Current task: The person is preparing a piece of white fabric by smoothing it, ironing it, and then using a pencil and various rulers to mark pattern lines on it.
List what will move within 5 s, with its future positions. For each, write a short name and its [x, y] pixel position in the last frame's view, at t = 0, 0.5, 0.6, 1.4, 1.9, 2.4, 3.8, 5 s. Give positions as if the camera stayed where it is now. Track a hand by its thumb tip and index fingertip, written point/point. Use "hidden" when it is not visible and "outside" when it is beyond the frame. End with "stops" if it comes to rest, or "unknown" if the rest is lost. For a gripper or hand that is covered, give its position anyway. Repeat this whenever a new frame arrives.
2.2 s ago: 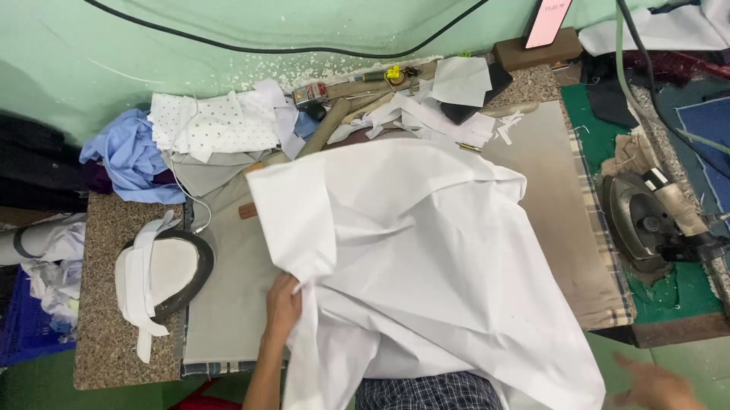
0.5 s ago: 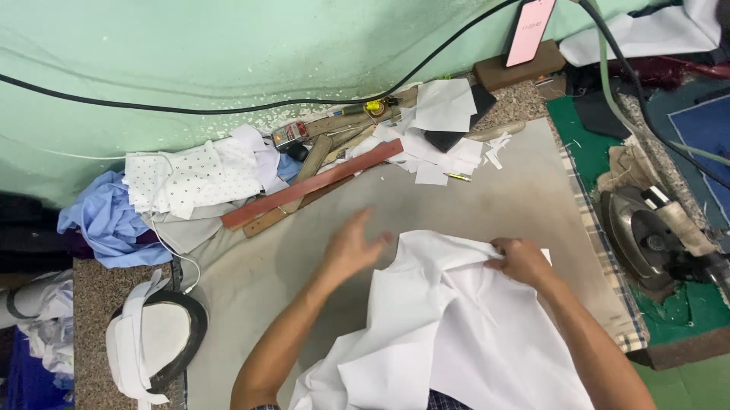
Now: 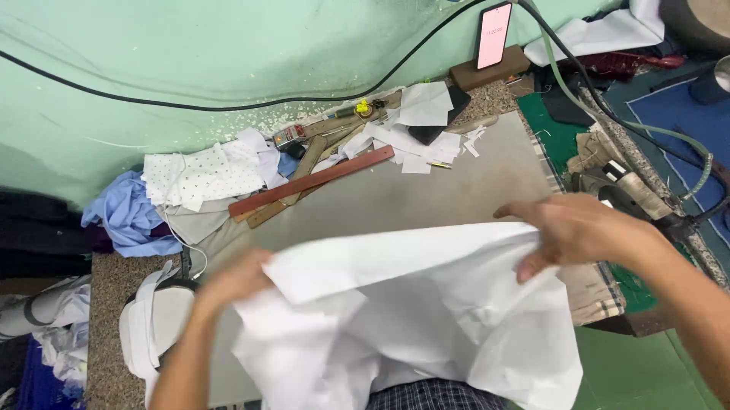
large white fabric: [411, 302] [365, 201] [376, 224] [401, 245] [372, 222] [357, 202] [379, 214] [344, 238]
left hand: [277, 281]/[281, 276] [150, 260]/[160, 260] [218, 293]/[231, 297] [370, 334]/[349, 310] [335, 275]/[312, 259] [306, 224]/[285, 210] [254, 326]/[244, 316] [293, 307]/[272, 290]
right hand: [518, 268]/[507, 228] [633, 243]/[625, 252] [519, 257]/[517, 253] [469, 317]/[468, 283] [425, 251]/[423, 229] [385, 201]/[384, 180] [430, 261]/[427, 238] [385, 295]/[383, 283]

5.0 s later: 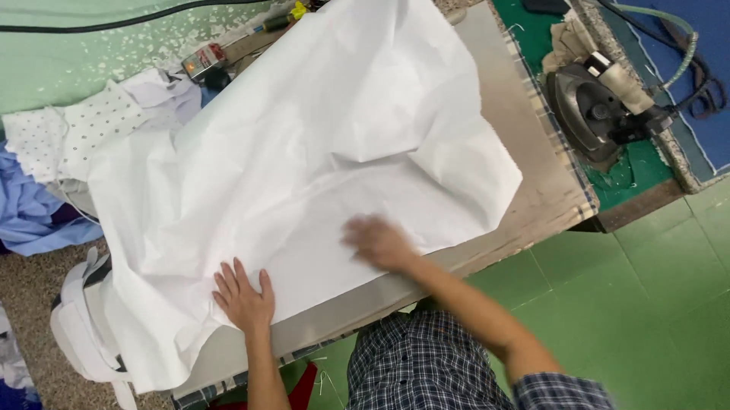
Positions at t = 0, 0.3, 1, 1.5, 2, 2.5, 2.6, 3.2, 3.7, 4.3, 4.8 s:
large white fabric: [308, 188] [303, 186] [320, 174] [309, 184] [309, 184] [303, 171] [303, 171] [305, 168] [313, 190] stops
steam iron: [599, 108] [599, 108] [605, 104] [599, 150] [332, 261] [307, 293] [309, 292] [284, 305] [316, 295] [498, 214] [466, 234]
left hand: [266, 274]/[238, 261] [266, 274]/[238, 264] [511, 206]/[509, 210] [379, 260]/[360, 244] [283, 317]/[266, 303] [225, 319]/[219, 328] [204, 322]/[205, 329] [196, 344]/[187, 354] [237, 361]/[221, 360] [319, 267]/[287, 265] [293, 290]/[264, 280]
right hand: [366, 243]/[362, 230] [561, 151]/[575, 126] [600, 89]/[602, 79] [599, 148]/[595, 105] [315, 285]/[318, 256] [290, 316]/[294, 289] [294, 316]/[297, 289] [270, 332]/[268, 308] [307, 328]/[302, 303] [482, 244]/[474, 221] [442, 255]/[442, 233]

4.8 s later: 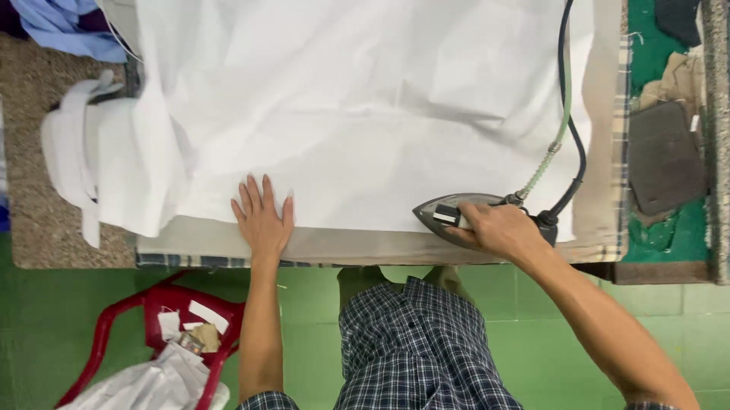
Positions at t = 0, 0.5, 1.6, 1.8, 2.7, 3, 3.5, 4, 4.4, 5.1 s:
steam iron: [485, 221] [285, 195] [468, 185] [504, 202] [386, 219] [359, 198] [531, 216] [670, 165] [659, 160] [667, 162]
left hand: [290, 200]/[266, 178] [256, 211]/[230, 185] [395, 179]/[389, 139] [394, 181]/[389, 140] [285, 205]/[263, 178] [285, 204]/[265, 178] [283, 205]/[260, 178] [393, 206]/[365, 177] [374, 197]/[346, 169] [343, 179]/[319, 150]
right hand: [451, 231]/[461, 210] [245, 197]/[265, 187] [464, 156]/[474, 171] [508, 171]/[515, 185] [346, 228]/[364, 213] [325, 196]/[345, 187] [529, 184]/[547, 199] [686, 135]/[697, 152] [680, 177]/[707, 150] outside

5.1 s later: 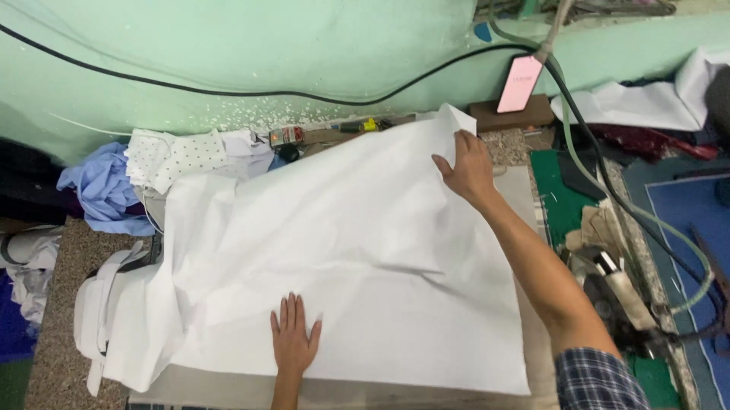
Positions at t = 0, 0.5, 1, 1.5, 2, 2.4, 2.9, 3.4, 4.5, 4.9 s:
large white fabric: [336, 262] [320, 270] [321, 280] stops
straight brown wooden ruler: hidden [321, 157] [321, 157] [321, 157] [321, 157] [321, 157] [321, 157] [321, 157] [337, 158] [336, 155]
curved beige template ruler: hidden [469, 169] [469, 169] [469, 169] [467, 174] [469, 163] [503, 206] [364, 367] [376, 373] [378, 368]
yellow pencil: hidden hidden [435, 207] [461, 174] hidden hidden hidden hidden [387, 345] [384, 340]
left hand: [319, 323]/[299, 298] [317, 323]/[297, 297] [317, 324]/[298, 298] [317, 325]/[298, 299] [318, 324]/[298, 299] [319, 323]/[298, 298] [320, 321]/[299, 296] [249, 337]/[271, 320] [324, 166]/[325, 157] [326, 162]/[343, 154]
right hand: [437, 158]/[463, 134] [420, 275]/[389, 228] [468, 195]/[462, 198] [478, 190]/[466, 174] [481, 177]/[483, 167] [501, 148]/[494, 147] [576, 200]/[564, 208] [430, 368]/[436, 370] [384, 348]/[390, 346] [384, 344]/[388, 341]

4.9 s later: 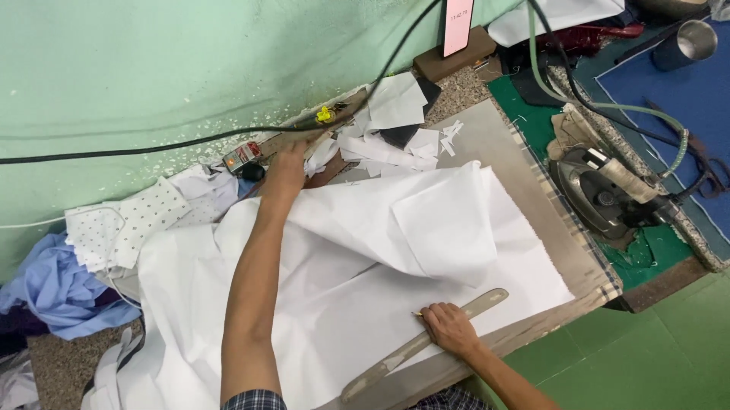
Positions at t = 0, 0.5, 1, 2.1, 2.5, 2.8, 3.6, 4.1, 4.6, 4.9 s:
large white fabric: [354, 279] [342, 290] [336, 263] [331, 258] [336, 279] stops
straight brown wooden ruler: [300, 155] [294, 249] [294, 256] [341, 242] stops
curved beige template ruler: [422, 343] [421, 328] [421, 328] [421, 328] [421, 328] [404, 328] [429, 317] [445, 311] [447, 311] [430, 318]
yellow pencil: [419, 314] [438, 283] [458, 249] [431, 227] [558, 228] [529, 280] [564, 299] [543, 295] [566, 283] [611, 247]
left hand: [293, 166]/[307, 152] [305, 244]/[306, 227] [308, 223]/[306, 209] [273, 355]/[254, 339] [267, 355]/[248, 339] [389, 354]/[375, 337] [441, 333]/[431, 320] [462, 344]/[427, 324] [463, 348]/[430, 328] [482, 347]/[451, 325]
right hand: [420, 318]/[423, 314] [416, 238]/[413, 233] [465, 251]/[466, 246] [422, 243]/[435, 209] [545, 234]/[559, 212] [523, 296]/[526, 262] [557, 298]/[561, 285] [543, 297]/[533, 279] [571, 283]/[559, 268] [595, 241]/[596, 247]

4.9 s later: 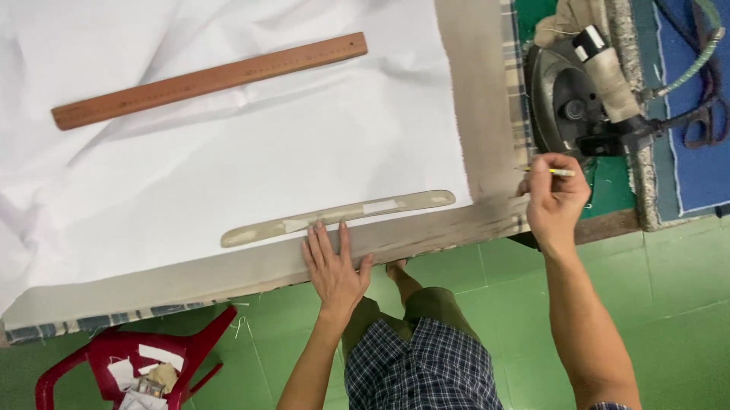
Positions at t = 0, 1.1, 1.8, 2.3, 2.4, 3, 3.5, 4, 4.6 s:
curved beige template ruler: [338, 214] [367, 207] [345, 212] [339, 213] [338, 214] [337, 216] [348, 217] [359, 224] [335, 224]
yellow pencil: [553, 171] [287, 212] hidden hidden hidden [463, 201] [386, 239] [447, 217] [517, 191]
left hand: [371, 252]/[343, 222] [372, 253]/[346, 224] [374, 241]/[357, 213] [456, 231]/[437, 206] [456, 229]/[439, 208] [451, 230]/[450, 201] [401, 203]/[447, 201] [397, 193]/[446, 201] [403, 194]/[441, 201]
right hand: [539, 161]/[537, 169] [292, 211]/[290, 210] [399, 191]/[401, 200] [397, 188]/[403, 199] [402, 187]/[407, 199] [473, 210]/[469, 213] [392, 247]/[391, 239] [311, 248]/[316, 257] [515, 202]/[512, 195]

